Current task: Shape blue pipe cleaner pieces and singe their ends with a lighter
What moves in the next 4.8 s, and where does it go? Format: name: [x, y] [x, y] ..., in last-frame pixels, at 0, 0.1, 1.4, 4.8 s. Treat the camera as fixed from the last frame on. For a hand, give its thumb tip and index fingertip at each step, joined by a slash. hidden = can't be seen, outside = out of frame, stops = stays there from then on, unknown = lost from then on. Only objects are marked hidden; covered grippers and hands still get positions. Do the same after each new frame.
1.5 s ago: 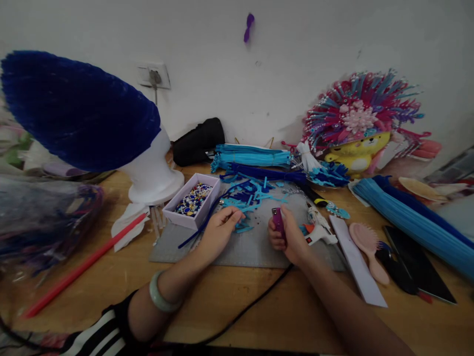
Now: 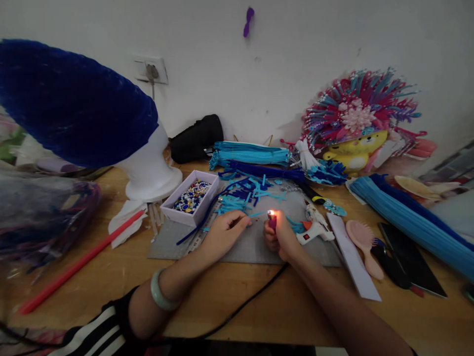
right hand: [268, 212]/[272, 229] [268, 209]/[272, 229] [265, 206]/[259, 221] [260, 208]/[264, 227]

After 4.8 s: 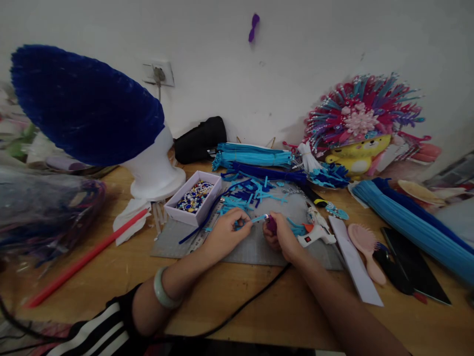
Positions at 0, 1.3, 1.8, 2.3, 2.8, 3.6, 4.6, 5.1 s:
purple lighter: [271, 225] [270, 226] [284, 217] [296, 222] [288, 212] [272, 214] [283, 213] [278, 219]
light blue pipe cleaner piece: hidden hidden hidden [289, 232] [282, 215] [258, 224] [259, 224] [251, 224]
left hand: [250, 223]/[248, 229] [250, 222]/[248, 231] [247, 217]/[248, 231] [233, 213]/[234, 214] [243, 218]/[249, 220] [253, 227]/[250, 238] [248, 217]/[249, 229] [248, 216]/[247, 227]
right hand: [261, 209]/[266, 228] [263, 212]/[267, 231] [285, 196]/[278, 221] [294, 231]/[295, 233] [283, 217]/[282, 219] [260, 218]/[264, 222] [266, 218]/[269, 217] [280, 222]/[276, 221]

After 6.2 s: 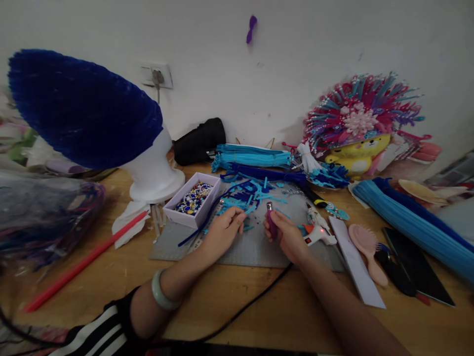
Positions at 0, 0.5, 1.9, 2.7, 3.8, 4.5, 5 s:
light blue pipe cleaner piece: [248, 228] [248, 230] [250, 215] [254, 217] [252, 216] [252, 224] [251, 223]
left hand: [244, 214]/[243, 225] [244, 214]/[244, 227] [246, 212]/[241, 226] [247, 216]/[245, 228] [247, 215]/[243, 226] [244, 213]/[243, 222] [247, 224]/[249, 219]
right hand: [267, 211]/[266, 219] [267, 206]/[262, 226] [263, 207]/[267, 232] [263, 211]/[264, 234] [260, 214]/[260, 218] [259, 216]/[261, 221] [256, 222]/[264, 220]

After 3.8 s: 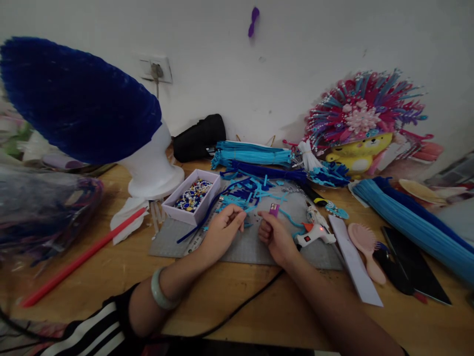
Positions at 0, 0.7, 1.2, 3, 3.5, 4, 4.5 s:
purple lighter: [273, 212] [274, 211] [274, 213] [267, 223] [269, 222] [268, 222] [277, 215]
left hand: [247, 212]/[243, 223] [243, 211]/[242, 220] [246, 221]/[249, 217] [249, 223]/[246, 230] stops
right hand: [259, 212]/[259, 215] [259, 214]/[261, 219] [255, 220]/[264, 218] [261, 206]/[266, 231] stops

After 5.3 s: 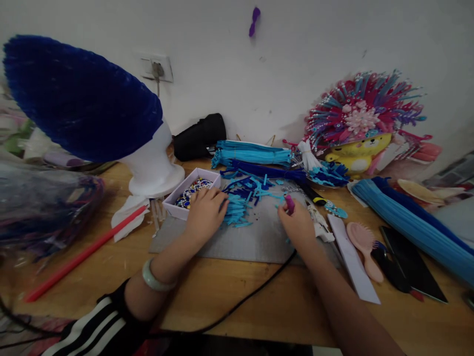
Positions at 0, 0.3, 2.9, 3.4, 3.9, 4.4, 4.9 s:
purple lighter: [289, 204] [280, 209] hidden hidden [278, 216] [270, 218] [271, 214]
left hand: [227, 202]/[229, 203] [224, 203]/[229, 199] [245, 219]/[245, 226] [245, 219]/[245, 226] [246, 218]/[245, 226] stops
right hand: [278, 207]/[281, 211] [284, 215]/[281, 214] unknown

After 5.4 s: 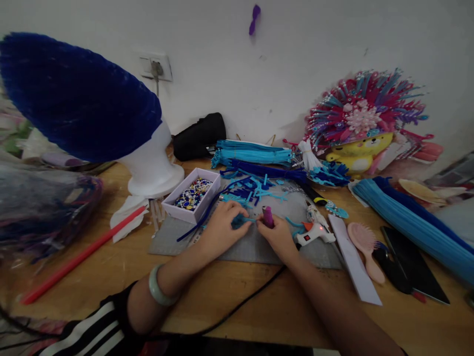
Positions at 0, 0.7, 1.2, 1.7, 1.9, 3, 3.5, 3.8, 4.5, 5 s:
purple lighter: [268, 217] [273, 218] [269, 221] [268, 221] [268, 222] hidden [291, 211] [290, 217] [286, 208] [272, 216]
light blue pipe cleaner piece: hidden hidden hidden hidden hidden hidden [289, 223] [292, 235] [263, 215] [253, 220]
left hand: [247, 222]/[247, 219] [243, 214]/[243, 220] [244, 214]/[242, 220] [246, 217]/[245, 221] [247, 218]/[246, 223] [243, 214]/[242, 220] [236, 214]/[238, 215] [234, 214]/[241, 211] [251, 222]/[258, 220] [252, 225]/[251, 231]
right hand: [257, 222]/[256, 223] [271, 201]/[266, 222] [264, 208]/[269, 227] stops

